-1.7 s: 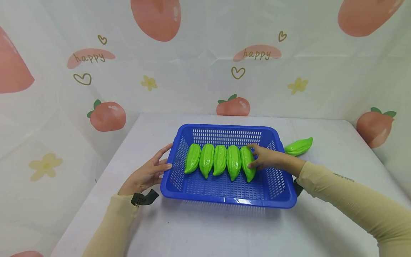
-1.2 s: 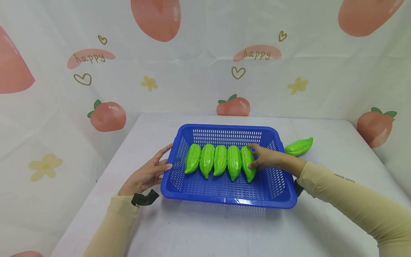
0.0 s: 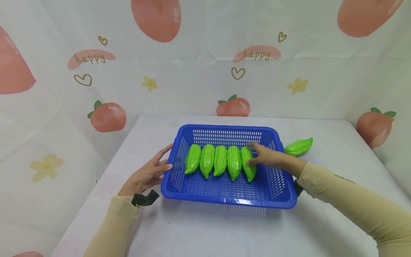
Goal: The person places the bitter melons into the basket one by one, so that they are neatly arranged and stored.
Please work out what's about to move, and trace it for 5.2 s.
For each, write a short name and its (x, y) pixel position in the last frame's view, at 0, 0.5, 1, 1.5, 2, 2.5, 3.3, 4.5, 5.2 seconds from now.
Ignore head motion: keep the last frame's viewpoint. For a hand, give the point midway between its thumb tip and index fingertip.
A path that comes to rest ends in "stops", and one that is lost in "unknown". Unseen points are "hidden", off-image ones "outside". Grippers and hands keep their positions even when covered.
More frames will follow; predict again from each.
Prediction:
green bitter melon: (299, 147) (299, 147) (299, 147) (299, 147) (299, 147) (299, 147) (298, 148) (301, 156) (293, 166)
right hand: (245, 154) (244, 147) (244, 141) (254, 138) (281, 124) (308, 119) (310, 134) (307, 155) (289, 152)

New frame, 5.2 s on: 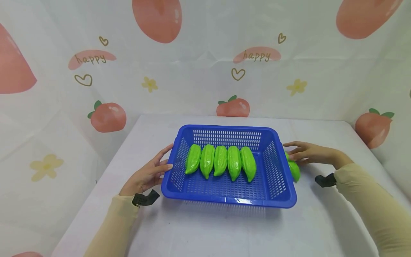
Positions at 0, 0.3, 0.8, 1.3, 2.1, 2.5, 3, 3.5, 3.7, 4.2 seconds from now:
green bitter melon: (292, 166) (293, 168) (294, 168) (296, 157) (308, 128) (303, 121) (284, 131) (270, 146) stops
right hand: (288, 153) (283, 153) (282, 155) (292, 147) (310, 116) (310, 109) (288, 120) (273, 137) stops

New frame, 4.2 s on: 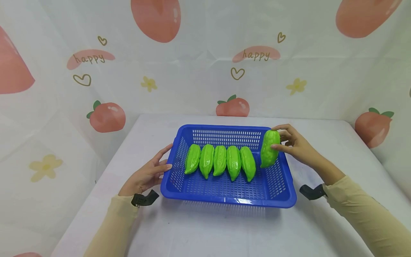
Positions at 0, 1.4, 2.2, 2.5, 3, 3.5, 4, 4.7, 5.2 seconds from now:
green bitter melon: (270, 148) (265, 154) (263, 157) (263, 158) stops
right hand: (272, 138) (267, 146) (263, 145) (261, 146) (260, 148) (260, 148) (260, 148) (259, 148) (264, 143)

